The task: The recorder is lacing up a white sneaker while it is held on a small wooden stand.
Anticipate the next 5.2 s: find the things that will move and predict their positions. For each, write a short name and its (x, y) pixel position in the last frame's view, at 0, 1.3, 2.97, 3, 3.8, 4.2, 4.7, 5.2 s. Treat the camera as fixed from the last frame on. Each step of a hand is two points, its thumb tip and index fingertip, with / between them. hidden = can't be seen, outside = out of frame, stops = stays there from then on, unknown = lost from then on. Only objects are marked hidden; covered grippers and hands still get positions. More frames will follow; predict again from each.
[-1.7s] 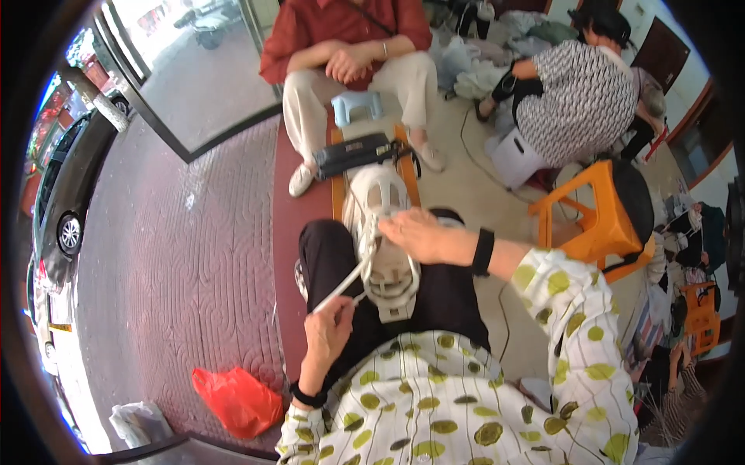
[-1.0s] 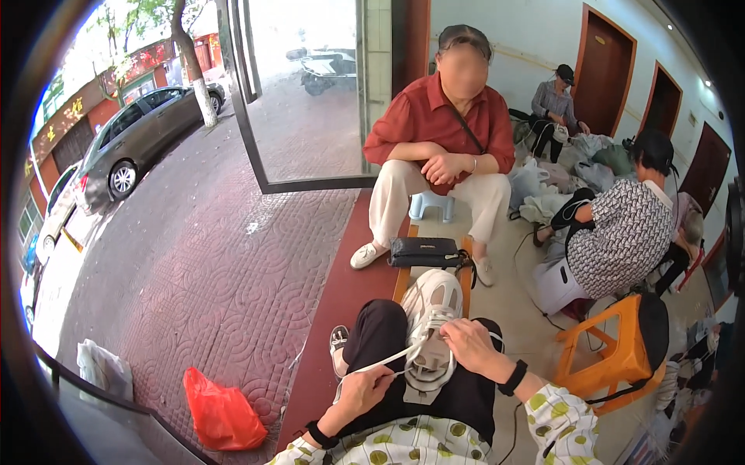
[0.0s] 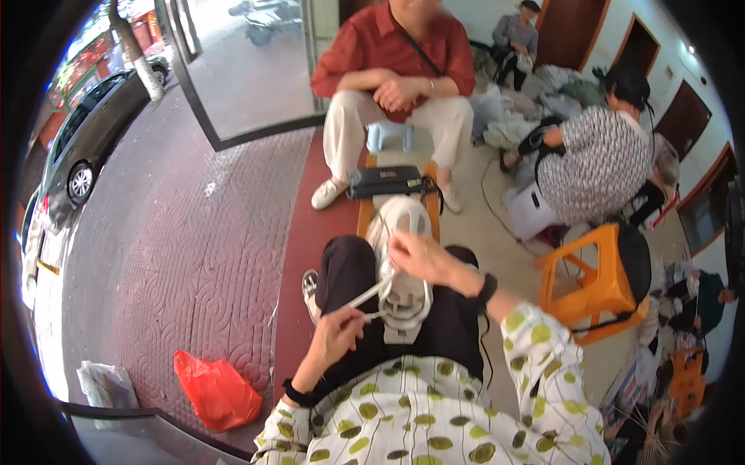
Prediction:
white shoelace: (384, 279) (395, 273) (406, 256) (405, 257) (405, 260) (404, 264) (404, 251) (409, 255)
left hand: (359, 321)/(365, 322) (397, 300)/(399, 303) (391, 264)/(389, 261) (391, 264)/(389, 261) (391, 271)/(392, 265) (391, 270)/(389, 266) (390, 269)/(393, 263) (397, 269)/(397, 262)
right hand: (390, 249)/(395, 249) (414, 285)/(411, 283) (427, 262)/(419, 257) (428, 261)/(420, 256) (422, 267)/(418, 265) (421, 269)/(417, 267) (425, 254)/(424, 240) (422, 297)/(422, 277)

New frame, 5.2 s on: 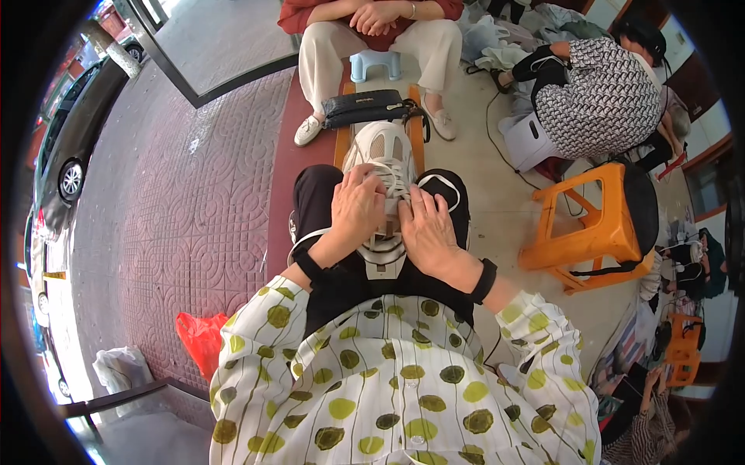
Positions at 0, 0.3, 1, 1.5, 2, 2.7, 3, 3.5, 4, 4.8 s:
left hand: (379, 198)/(378, 189) (383, 205)/(378, 187) (375, 208)/(375, 185) (378, 216)/(376, 193) (377, 219)/(377, 193) (360, 193)/(362, 170) (349, 196)/(351, 174) (347, 194)/(349, 164) (381, 203)/(392, 187) (383, 211)/(383, 204)
right hand: (408, 228)/(407, 206) (408, 217)/(407, 183) (407, 218)/(409, 197) (397, 203)/(402, 196) (411, 194)/(410, 188) (435, 195)/(430, 180) (445, 272)/(441, 263) (435, 232)/(430, 214) (431, 240)/(425, 228) (402, 210)/(405, 195)

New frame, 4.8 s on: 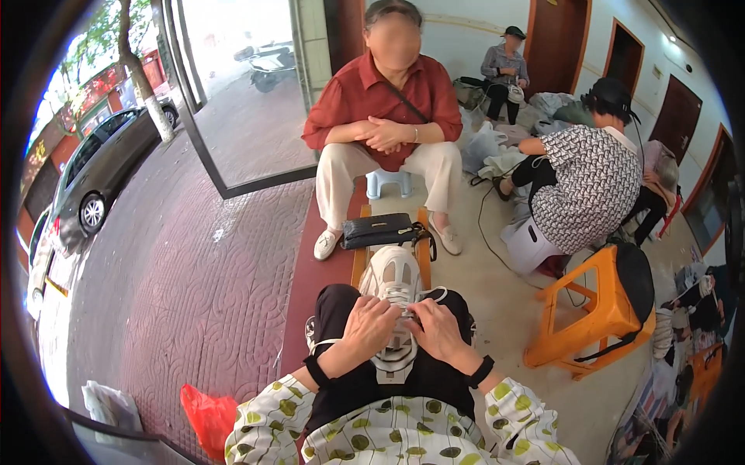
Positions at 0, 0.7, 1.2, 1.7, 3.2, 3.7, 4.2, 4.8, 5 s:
left hand: (392, 322)/(393, 317) (370, 356)/(374, 347) (384, 335)/(385, 323) (398, 326)/(399, 320) (378, 326)/(374, 313) (382, 319)/(376, 306) (388, 310)/(391, 302) stops
right hand: (409, 322)/(412, 309) (533, 323)/(533, 314) (435, 323)/(430, 315) (438, 325)/(435, 321) (390, 312)/(383, 302) (413, 302)/(410, 296) (416, 319)/(412, 313) (429, 326)/(429, 323) (459, 320)/(455, 316)

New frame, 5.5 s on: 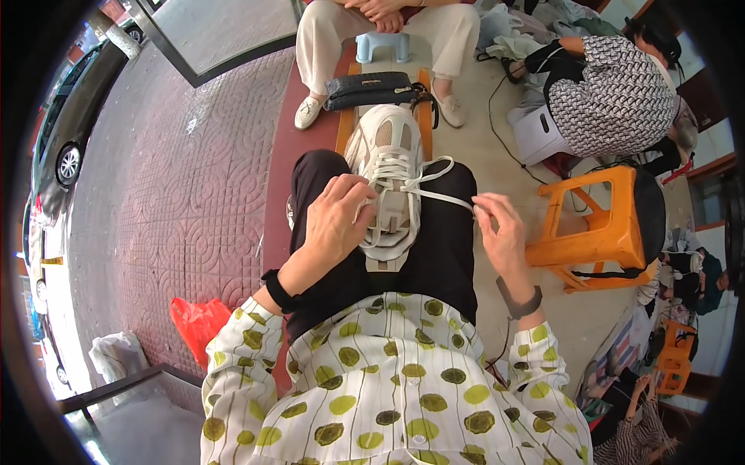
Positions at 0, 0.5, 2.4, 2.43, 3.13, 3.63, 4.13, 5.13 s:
white shoelace: (400, 181) (396, 171) (388, 175) (390, 172) (382, 174) (382, 178) (385, 175) (385, 170)
left hand: (369, 209)/(369, 196) (379, 195)/(378, 185) (376, 195)/(375, 181) (377, 194)/(376, 180) (364, 199)/(363, 184) (369, 200)/(368, 185) (373, 201)/(370, 186) (376, 192)/(375, 178)
right hand: (475, 211)/(473, 204) (422, 183)/(415, 173) (411, 190)/(398, 163) (411, 189)/(398, 162) (390, 193)/(379, 162) (396, 191)/(381, 164) (401, 195)/(390, 172) (401, 192)/(399, 178)

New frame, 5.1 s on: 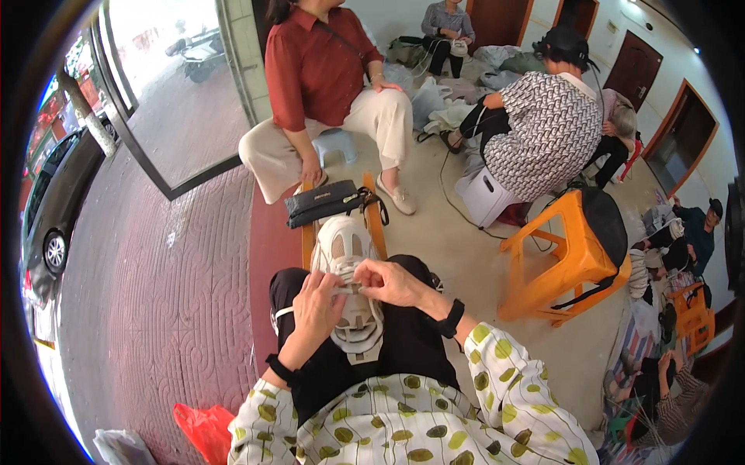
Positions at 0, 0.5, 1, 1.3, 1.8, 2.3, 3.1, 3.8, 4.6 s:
left hand: (342, 295)/(339, 284) (357, 291)/(352, 287) (348, 287)/(348, 282) (337, 296)/(331, 284) (328, 288)/(331, 284) (332, 290)/(337, 289) (302, 295)/(304, 291) (338, 307)/(341, 293) (347, 293)/(343, 286)
right hand: (364, 291)/(359, 280) (362, 288)/(362, 279) (365, 286)/(356, 273) (365, 286)/(358, 276) (366, 283)/(364, 278) (375, 284)/(374, 284) (367, 282)/(377, 279) (382, 295)/(382, 290) (381, 301)/(381, 296)

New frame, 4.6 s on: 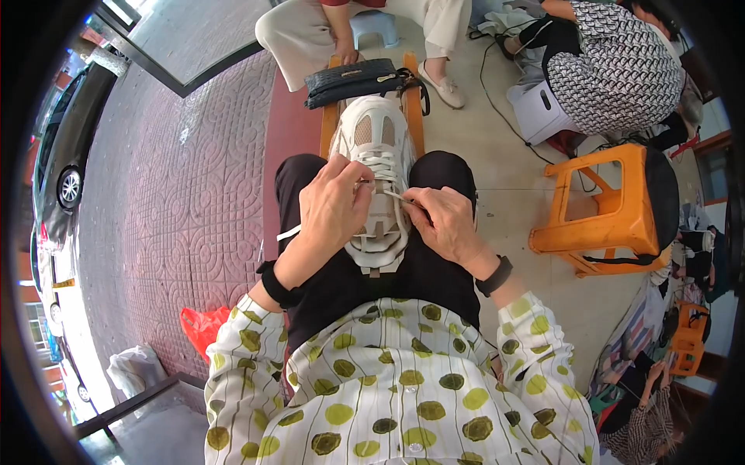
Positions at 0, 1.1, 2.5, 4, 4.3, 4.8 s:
left hand: (368, 190)/(365, 181) (374, 184)/(362, 181) (371, 200)/(351, 188) (368, 207)/(345, 195) stops
right hand: (410, 205)/(411, 200) (409, 194)/(403, 172) (408, 170)/(400, 150) (411, 191)/(402, 177) (411, 186)/(401, 170) (422, 183)/(412, 171)

